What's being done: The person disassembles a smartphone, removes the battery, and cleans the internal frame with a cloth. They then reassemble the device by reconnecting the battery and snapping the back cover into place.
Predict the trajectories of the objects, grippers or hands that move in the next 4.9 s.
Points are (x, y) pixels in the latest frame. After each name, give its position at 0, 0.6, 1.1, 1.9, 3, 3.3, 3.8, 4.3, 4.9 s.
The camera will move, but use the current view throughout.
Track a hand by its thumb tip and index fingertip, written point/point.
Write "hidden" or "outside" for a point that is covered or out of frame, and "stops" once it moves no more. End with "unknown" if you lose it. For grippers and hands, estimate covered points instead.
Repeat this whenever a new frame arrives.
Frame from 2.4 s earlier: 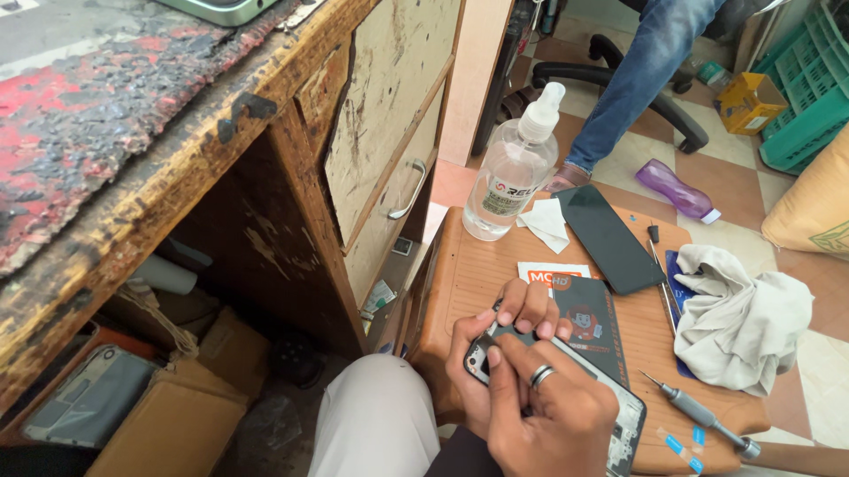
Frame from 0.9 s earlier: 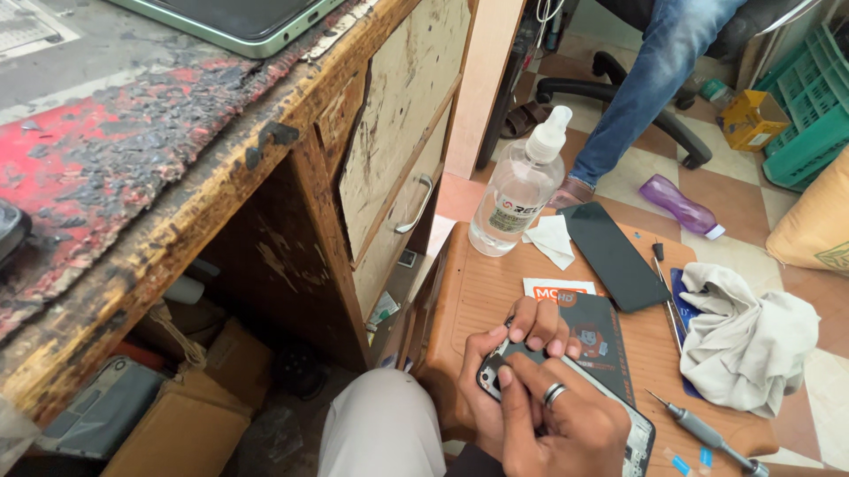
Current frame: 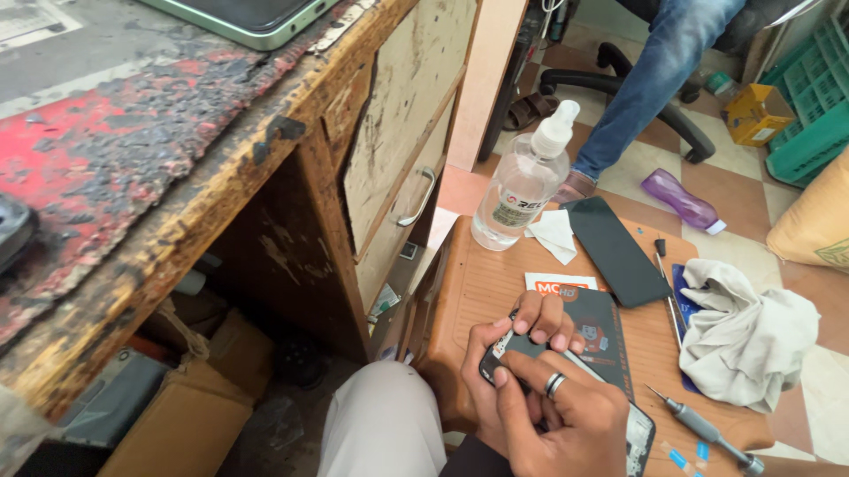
smartphone frame without screen: (566, 405) (573, 404) (571, 408) (571, 406) (566, 406) (570, 411) (578, 414) (571, 409) (556, 386)
small black scraper blade: (492, 363) (506, 349) (504, 355) (494, 368) (494, 361) (488, 371) (541, 355) (590, 339) (567, 354)
left hand: (505, 320)/(520, 333) (510, 319)/(527, 334) (508, 323)/(525, 336) (509, 325)/(526, 338) (508, 323)/(523, 337) (508, 318)/(525, 337) (522, 317)/(536, 341) (471, 287)/(548, 317) (486, 282)/(585, 275)
right hand: (507, 377)/(508, 363) (515, 365)/(521, 352) (517, 368)/(519, 356) (513, 375)/(514, 362) (509, 378)/(510, 363) (506, 388)/(500, 366) (524, 395)/(511, 374) (604, 353)/(603, 340) (580, 362)/(584, 346)

